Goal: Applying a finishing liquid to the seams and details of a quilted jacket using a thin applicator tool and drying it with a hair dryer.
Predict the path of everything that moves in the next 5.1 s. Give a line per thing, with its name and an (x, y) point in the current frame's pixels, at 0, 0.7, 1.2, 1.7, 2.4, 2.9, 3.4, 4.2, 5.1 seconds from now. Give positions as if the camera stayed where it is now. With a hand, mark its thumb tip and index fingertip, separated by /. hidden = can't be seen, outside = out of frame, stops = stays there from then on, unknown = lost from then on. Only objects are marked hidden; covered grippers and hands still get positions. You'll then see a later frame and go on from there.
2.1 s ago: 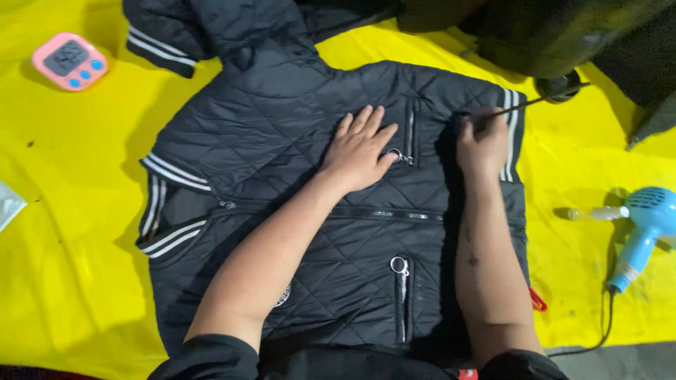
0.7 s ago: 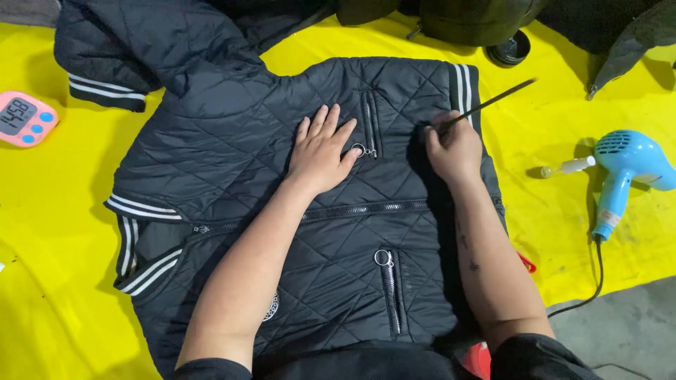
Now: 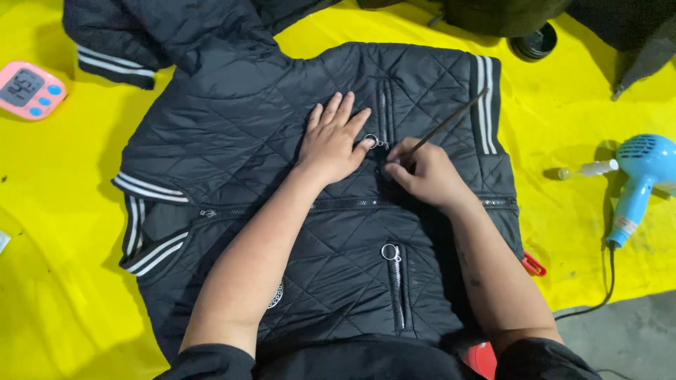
thin wooden applicator stick with dark cloth tip: (437, 130) (464, 118) (472, 122) (455, 122) (458, 41) (464, 6) (469, 29) (420, 148) (462, 138)
left hand: (371, 140)/(367, 111) (371, 140)/(367, 111) (370, 142)/(368, 111) (377, 157)/(380, 126) (378, 157)/(381, 126) (377, 157)/(378, 126) (380, 158)/(380, 125) (355, 137)/(349, 106) (353, 137)/(349, 109)
right hand: (390, 169)/(389, 158) (410, 159)/(411, 150) (419, 168)/(417, 158) (411, 147)/(412, 140) (415, 68)/(421, 65) (420, 50)/(428, 46) (424, 57)/(430, 52) (368, 169)/(371, 157) (583, 180)/(642, 185)

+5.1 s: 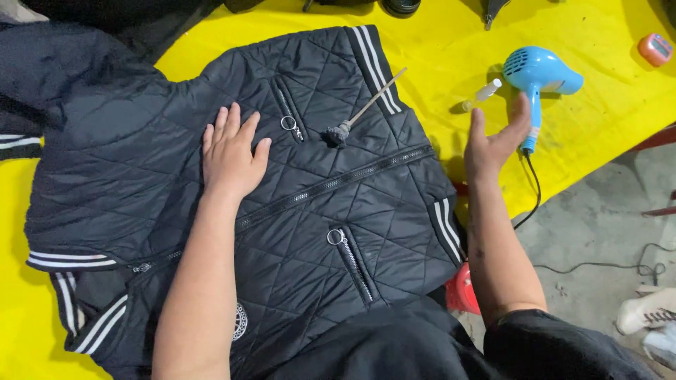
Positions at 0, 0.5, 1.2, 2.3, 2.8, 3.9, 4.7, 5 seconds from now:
blue hair dryer: (533, 79) (531, 78) (534, 77) (318, 147) (306, 144) (382, 86) (360, 114) (360, 195)
left hand: (268, 140)/(256, 115) (267, 140)/(259, 119) (283, 181)/(266, 151) (298, 152)/(276, 122) (296, 153)/(276, 123) (298, 156)/(283, 123) (237, 122)/(245, 113) (256, 129)/(261, 122)
right hand: (480, 109)/(523, 97) (497, 124)/(529, 107) (521, 109)/(539, 116) (385, 199)/(376, 192) (373, 196)/(368, 191) (399, 137)/(400, 131) (398, 175)/(391, 164) (424, 235)/(406, 229)

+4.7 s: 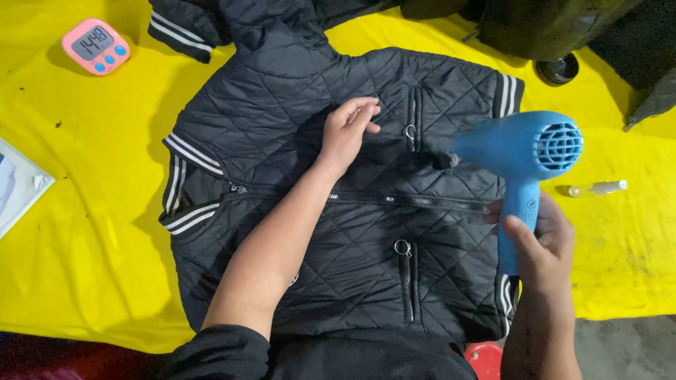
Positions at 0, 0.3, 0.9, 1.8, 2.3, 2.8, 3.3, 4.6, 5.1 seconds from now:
blue hair dryer: (525, 154) (483, 222) (526, 237) (534, 310) (529, 344) (548, 359) (557, 340) (460, 322) (449, 327)
left hand: (371, 107)/(378, 102) (383, 120)/(388, 116) (406, 301)/(415, 248) (380, 250)/(379, 202) (377, 244)/(378, 201) (413, 301)/(416, 249) (413, 301)/(413, 246) (347, 272)/(330, 222) (347, 262)/(327, 212)
right hand: (509, 222)/(498, 209) (509, 288)/(484, 273) (552, 302)/(530, 290) outside/(539, 354) outside outside outside outside/(501, 362) outside/(479, 361)

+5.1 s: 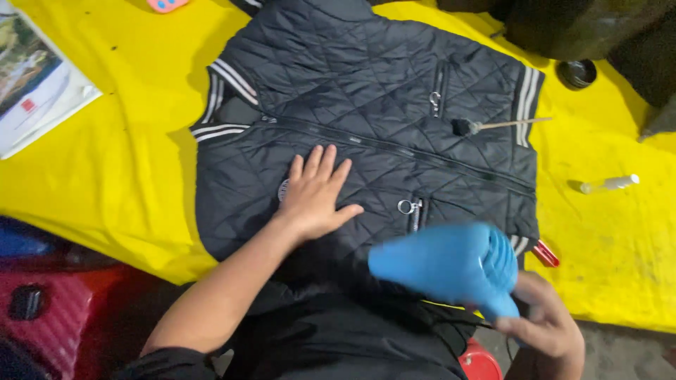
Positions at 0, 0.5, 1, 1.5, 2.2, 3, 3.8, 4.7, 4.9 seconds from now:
blue hair dryer: (456, 266) (462, 264) (465, 258) (462, 233) (505, 174) (544, 195) (510, 167) outside outside
left hand: (361, 209)/(348, 161) (361, 208)/(350, 159) (383, 210)/(379, 159) (369, 185)/(372, 156) (364, 182)/(371, 162) (422, 198)/(427, 161) (389, 147)/(385, 112) (387, 145)/(384, 114) (412, 172)/(417, 137)
right hand: (500, 326)/(482, 303) (500, 320)/(488, 279) (505, 316)/(485, 284) (495, 301)/(476, 277) (492, 228)/(507, 201) (539, 262)/(541, 231) (496, 237)/(509, 206) (672, 267)/outside (641, 262)/outside

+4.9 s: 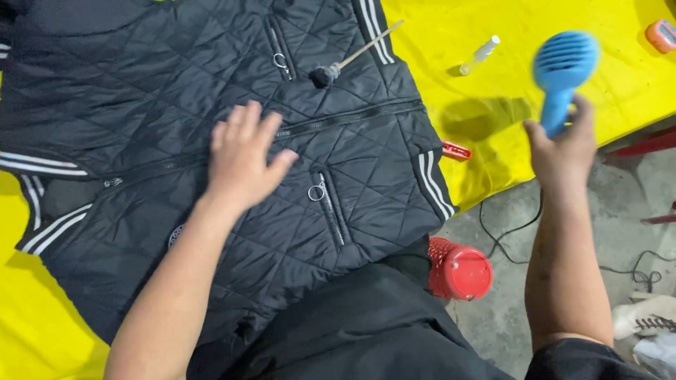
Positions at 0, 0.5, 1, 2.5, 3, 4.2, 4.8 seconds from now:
thin wooden applicator stick with dark cloth tip: (358, 52) (358, 52) (358, 52) (336, 61) (321, 78) (346, 57) (380, 39)
blue hair dryer: (563, 72) (523, 80) (520, 89) stops
left hand: (292, 154)/(277, 115) (329, 163)/(320, 121) (323, 122)/(313, 88) (292, 105)/(290, 78) stops
right hand: (528, 122)/(565, 101) (499, 118)/(534, 92) (352, 61)/(366, 39) (304, 91)/(313, 84) (297, 97)/(304, 89) (314, 86)/(325, 83) (341, 64)/(347, 61)

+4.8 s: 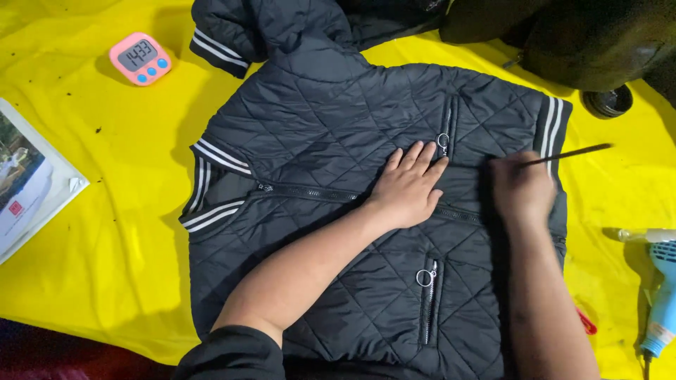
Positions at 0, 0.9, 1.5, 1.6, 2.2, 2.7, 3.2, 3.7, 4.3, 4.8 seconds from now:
thin wooden applicator stick with dark cloth tip: (549, 158) (495, 171) (521, 161) (540, 160) (543, 169) (546, 180) (556, 176) (549, 179) (466, 177) (479, 170)
right hand: (497, 165)/(503, 164) (454, 176)/(465, 169) (477, 166)/(490, 163) (496, 163)/(510, 160) (485, 166)/(499, 164) (498, 165)/(507, 167) (503, 163)/(509, 162) (497, 167)/(504, 165) (443, 176)/(451, 170) (455, 173)/(460, 165)

